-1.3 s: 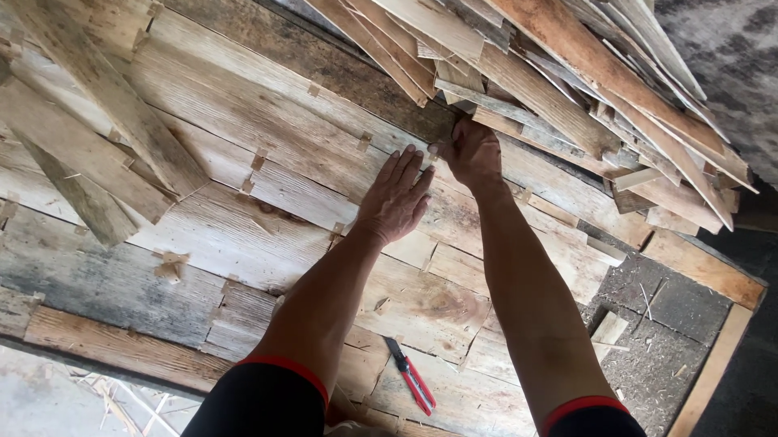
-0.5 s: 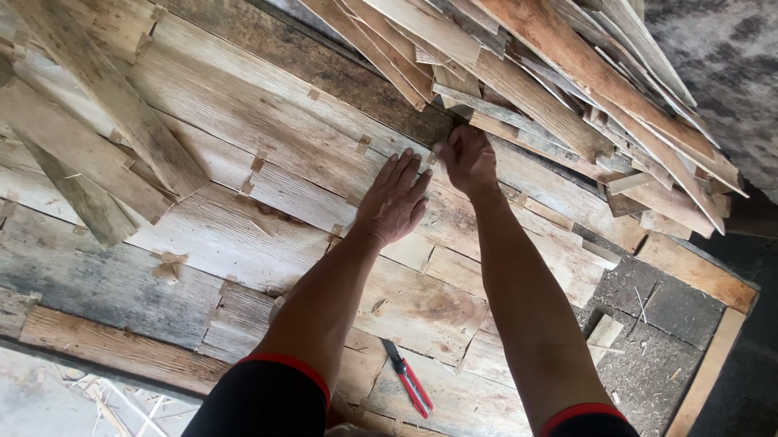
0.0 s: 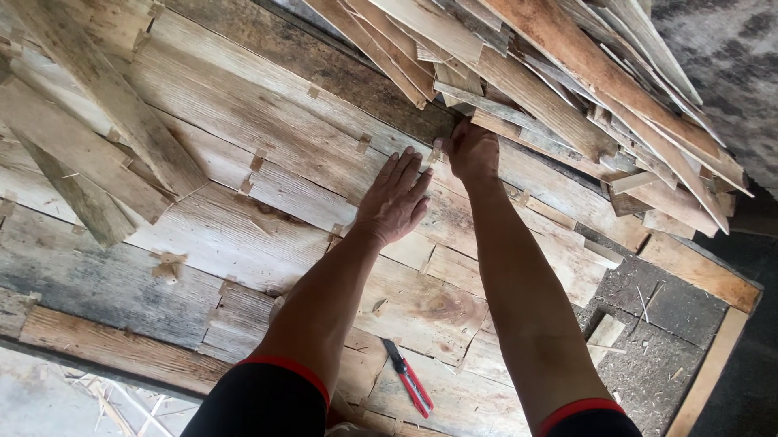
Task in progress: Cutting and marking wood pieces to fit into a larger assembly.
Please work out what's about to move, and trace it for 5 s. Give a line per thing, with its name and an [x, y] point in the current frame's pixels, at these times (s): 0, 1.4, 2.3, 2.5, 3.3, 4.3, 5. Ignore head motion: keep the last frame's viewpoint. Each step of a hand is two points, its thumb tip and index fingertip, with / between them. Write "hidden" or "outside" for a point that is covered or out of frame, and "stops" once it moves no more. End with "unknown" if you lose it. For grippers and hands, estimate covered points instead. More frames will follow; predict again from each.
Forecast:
small strip of brown paper tape: [379, 306] [379, 306] [379, 306] [379, 306] [379, 306] [379, 306] [375, 323]
left hand: [429, 202]/[428, 167] [429, 200]/[428, 166] [435, 198]/[436, 165] [440, 200]/[443, 165] [358, 408]/[356, 402] [327, 405]/[319, 402] [293, 436]/[289, 427]
right hand: [432, 141]/[460, 126] [427, 148]/[457, 143] [437, 348]/[442, 338] [443, 418]/[447, 407] [484, 417]/[483, 416] [429, 367]/[429, 361] [379, 335]/[378, 330]

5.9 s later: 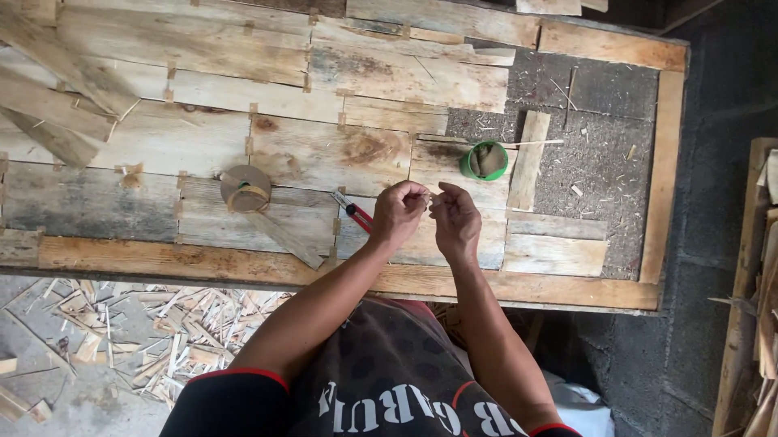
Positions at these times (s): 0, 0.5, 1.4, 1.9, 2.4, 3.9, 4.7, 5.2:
small strip of brown paper tape: [432, 198] [473, 182] [472, 166] [474, 171] [481, 169] [464, 153] [429, 169] [371, 142]
left hand: [427, 197]/[427, 195] [471, 180]/[472, 177] [476, 159]/[450, 153] [476, 157]/[452, 153] [480, 150]/[469, 128] [467, 150]/[455, 135] [421, 164]/[408, 153] [360, 133]/[348, 125]
right hand: [436, 198]/[437, 190] [478, 186]/[482, 182] [483, 165]/[501, 160] [487, 175]/[506, 171] [490, 170]/[507, 166] [475, 187]/[493, 151] [431, 170]/[436, 165] [370, 135]/[372, 140]

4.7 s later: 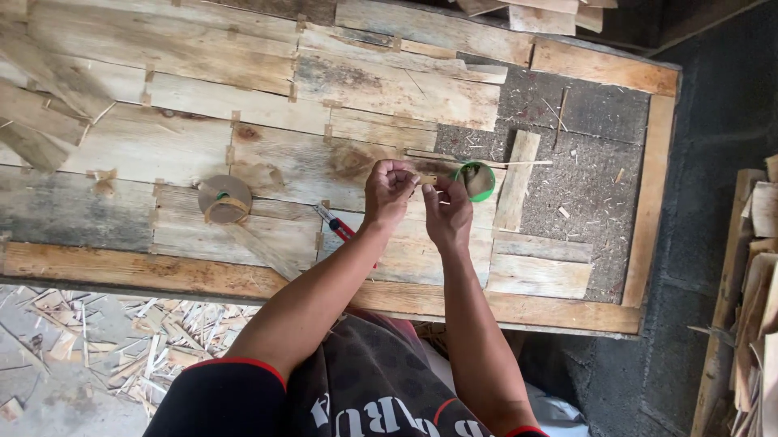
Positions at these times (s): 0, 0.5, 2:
small strip of brown paper tape: [424, 181] [359, 148] [311, 24]
left hand: [416, 176]/[403, 165] [354, 143]/[342, 134] [326, 66]/[308, 29]
right hand: [427, 186]/[433, 181] [365, 146]/[367, 151] [315, 10]/[315, 14]

